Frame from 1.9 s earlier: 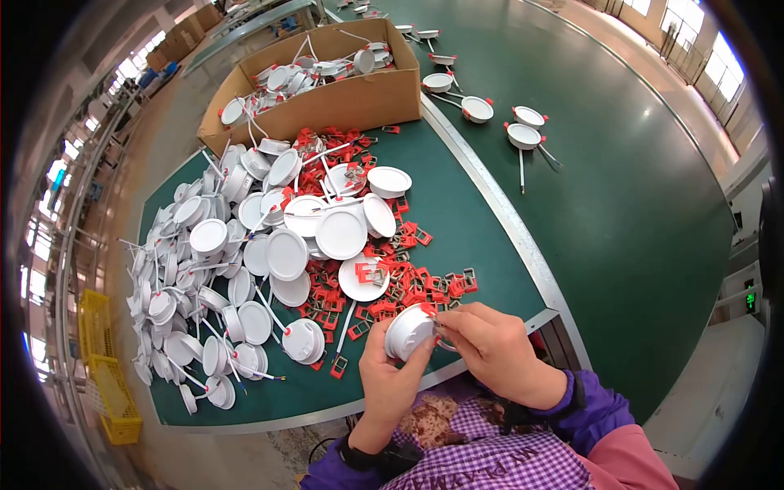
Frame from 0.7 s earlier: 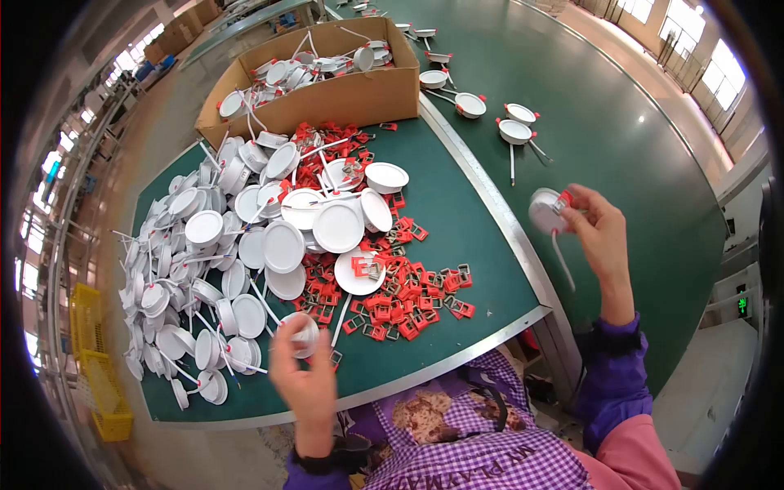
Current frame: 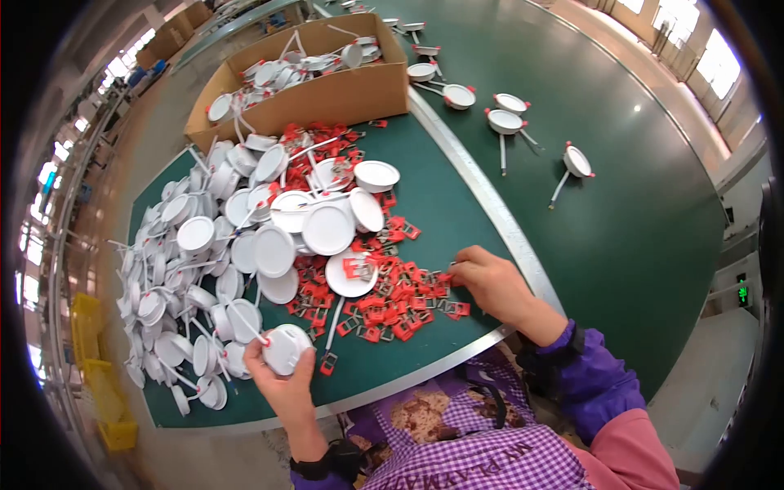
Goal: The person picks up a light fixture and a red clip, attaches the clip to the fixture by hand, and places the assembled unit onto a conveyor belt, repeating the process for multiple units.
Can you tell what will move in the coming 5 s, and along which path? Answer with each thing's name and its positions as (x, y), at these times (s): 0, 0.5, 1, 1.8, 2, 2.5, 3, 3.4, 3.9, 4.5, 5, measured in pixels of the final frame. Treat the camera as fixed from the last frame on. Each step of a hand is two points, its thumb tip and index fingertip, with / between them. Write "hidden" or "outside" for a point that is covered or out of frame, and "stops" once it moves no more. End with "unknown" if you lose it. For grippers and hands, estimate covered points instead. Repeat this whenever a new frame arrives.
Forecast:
white round light fixture: (287, 349) (379, 338) (382, 327) (399, 350) (398, 348) (367, 342) (388, 347) (408, 350) (416, 344) (407, 337) (419, 351)
red spring clip: (446, 278) (419, 295) (406, 308) (426, 330) (424, 328) hidden hidden hidden hidden hidden hidden
red spring clip: (456, 274) (456, 274) (456, 274) (456, 274) (456, 274) (456, 274) (455, 268) (463, 264) (443, 298) (425, 314) (441, 321)
left hand: (306, 350)/(261, 333) (375, 338)/(358, 303) (395, 330)/(370, 314) (412, 362)/(391, 335) (409, 356)/(390, 331) (378, 355)/(357, 328) (386, 354)/(375, 323) (412, 364)/(398, 322) (426, 350)/(413, 323) (422, 341)/(406, 320) (435, 363)/(425, 333)
right hand: (457, 284)/(452, 272) (428, 303)/(432, 294) (422, 331)/(418, 317) (427, 353)/(428, 319) (428, 350)/(426, 313) (482, 279)/(472, 271) (460, 286)/(456, 263) (465, 272)/(466, 255) (446, 302)/(458, 288) (441, 334)/(441, 321) (452, 342)/(444, 302)

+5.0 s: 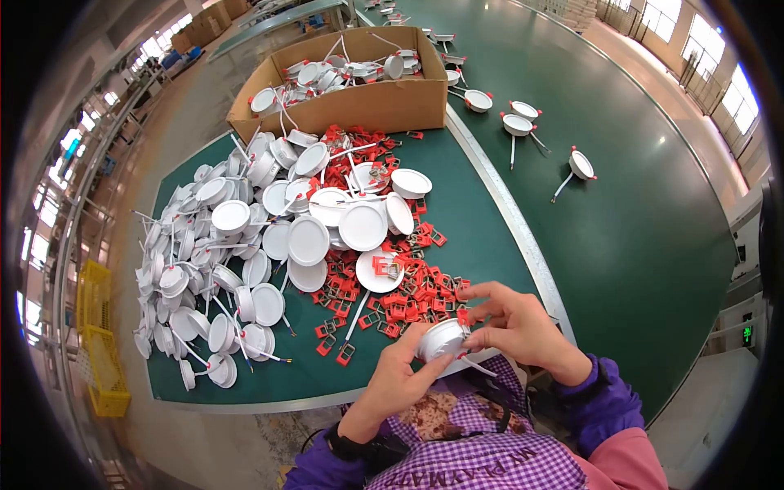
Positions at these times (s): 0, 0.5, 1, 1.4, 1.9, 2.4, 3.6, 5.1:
white round light fixture: (442, 341) (548, 222) (552, 194) stops
white round light fixture: (380, 269) (380, 269) (388, 260) (365, 266) (383, 302) (389, 311) (387, 311) (314, 341)
red spring clip: (463, 317) (562, 212) hidden hidden hidden hidden hidden hidden
red spring clip: hidden hidden hidden (469, 300) (437, 291) (416, 298) (417, 296) (348, 339)
left hand: (451, 358)/(444, 331) (379, 303)/(365, 268) (378, 284)/(376, 247) (362, 286)/(352, 261) (380, 313)/(371, 297) (400, 323)/(382, 310) (400, 323)/(382, 308) (305, 350)/(302, 332)
right hand: (469, 340)/(465, 303) (563, 221)/(565, 211) (470, 318)/(469, 303) (479, 312)/(471, 298) (439, 299)/(441, 290) (422, 318)/(428, 307) (429, 316)/(427, 303) (404, 384)/(393, 374)

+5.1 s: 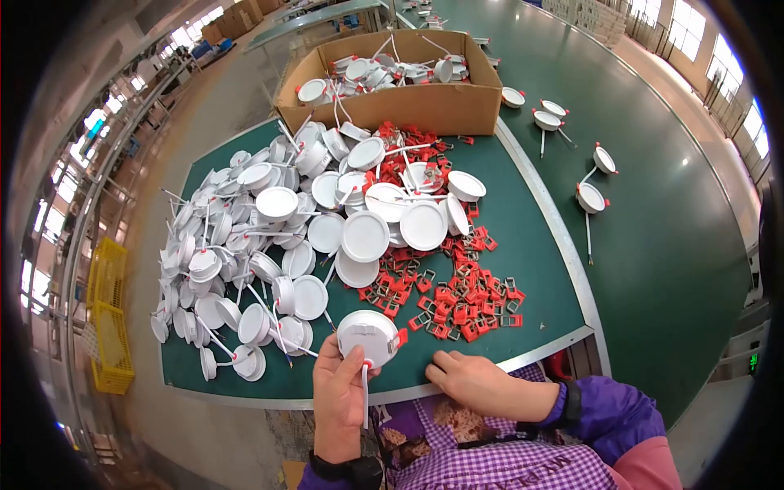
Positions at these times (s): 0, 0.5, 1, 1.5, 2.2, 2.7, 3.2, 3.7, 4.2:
white round light fixture: (368, 338) (419, 343) (458, 349) (464, 343) (471, 337) (497, 340) (607, 236) (626, 212) (626, 212)
white round light fixture: (365, 236) (365, 236) (365, 236) (365, 236) (365, 236) (365, 236) (365, 236) (356, 226) (349, 223)
red spring clip: hidden (464, 313) (466, 322) (468, 324) (475, 327) (495, 325) (613, 215) hidden hidden
left hand: (357, 347)/(352, 329) (420, 356)/(412, 337) (462, 353)/(457, 337) (468, 354)/(461, 334) (483, 351)/(473, 336) (505, 354)/(485, 340) (397, 270)/(381, 227) (362, 247)/(352, 221) (346, 237)/(338, 217)
right hand: (448, 385)/(438, 375) (486, 328)/(474, 317) (481, 324)/(479, 308) (492, 340)/(481, 323) (502, 354)/(494, 338) (510, 349)/(506, 311) (614, 233)/(615, 226) (503, 333)/(509, 327) (522, 340)/(522, 333)

